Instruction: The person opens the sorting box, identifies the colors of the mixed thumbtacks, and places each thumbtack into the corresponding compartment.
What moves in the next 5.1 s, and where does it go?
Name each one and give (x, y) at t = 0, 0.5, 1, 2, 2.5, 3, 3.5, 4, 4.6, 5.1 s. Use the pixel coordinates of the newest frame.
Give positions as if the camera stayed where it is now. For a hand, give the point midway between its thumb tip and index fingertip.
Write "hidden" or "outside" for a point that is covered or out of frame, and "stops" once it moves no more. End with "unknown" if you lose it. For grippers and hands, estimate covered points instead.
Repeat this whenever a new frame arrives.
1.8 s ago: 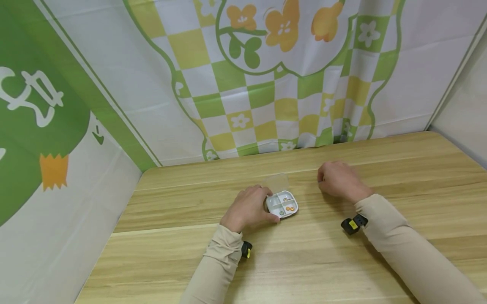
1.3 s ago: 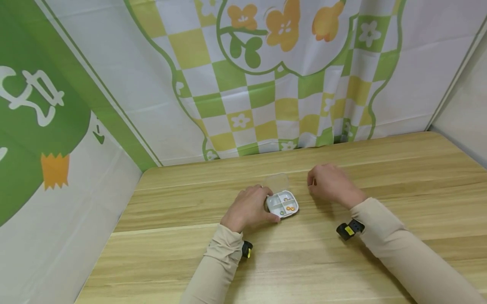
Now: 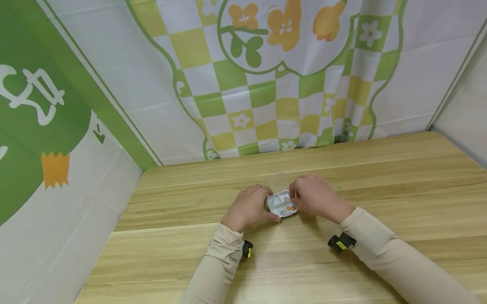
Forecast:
teal thumbtack: (291, 198) (288, 201) hidden hidden (282, 211) stops
right hand: (287, 199) (283, 200) (277, 203) (275, 206) (279, 201) (287, 197) (299, 188) (307, 183) (316, 176) (323, 176)

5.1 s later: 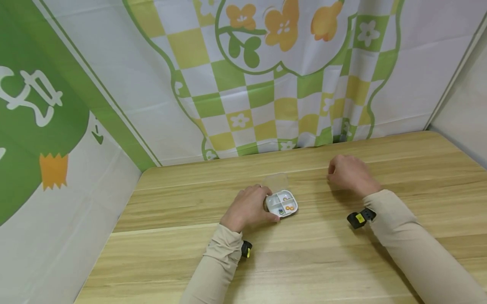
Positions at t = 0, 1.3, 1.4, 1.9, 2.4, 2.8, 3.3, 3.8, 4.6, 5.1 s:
light green thumbtack: hidden hidden hidden hidden hidden hidden (312, 175) (300, 182) (282, 191) (279, 192)
right hand: (321, 176) (325, 178) (325, 177) (316, 172) (311, 169) (310, 170) (302, 175) (292, 183) (274, 191) (271, 193)

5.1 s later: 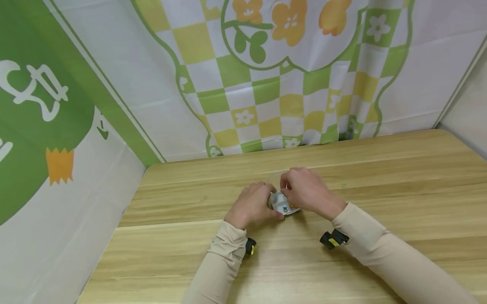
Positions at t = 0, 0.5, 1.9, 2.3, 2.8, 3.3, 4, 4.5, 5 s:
right hand: (276, 190) (275, 194) (275, 196) (275, 194) (278, 191) (282, 187) (303, 183) (318, 182) (330, 183)

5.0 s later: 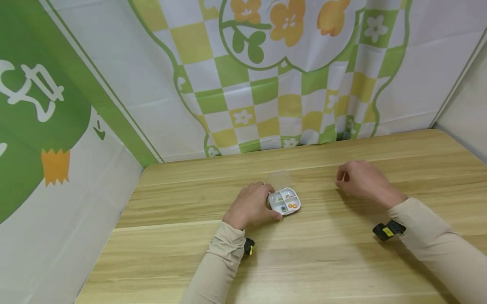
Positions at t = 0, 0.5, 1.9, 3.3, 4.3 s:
light green thumbtack: hidden hidden (343, 185) (321, 177) (287, 190)
right hand: (328, 183) (333, 183) (333, 182) (312, 178) (280, 191)

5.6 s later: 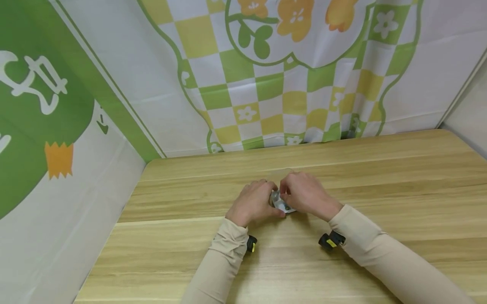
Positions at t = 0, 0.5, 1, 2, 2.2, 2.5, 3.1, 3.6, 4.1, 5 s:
right hand: (276, 195) (276, 195) (280, 191) (299, 179) (299, 179) (297, 179) (293, 175) (286, 175) (278, 176) (279, 188)

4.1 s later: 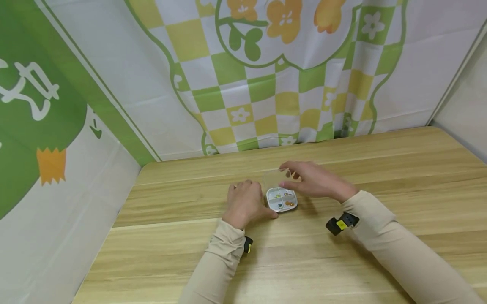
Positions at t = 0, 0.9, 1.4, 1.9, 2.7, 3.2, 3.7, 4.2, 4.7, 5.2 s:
left hand: (261, 210) (262, 201) (262, 201) (268, 198) stops
right hand: (272, 176) (273, 188) (274, 193) (276, 195) stops

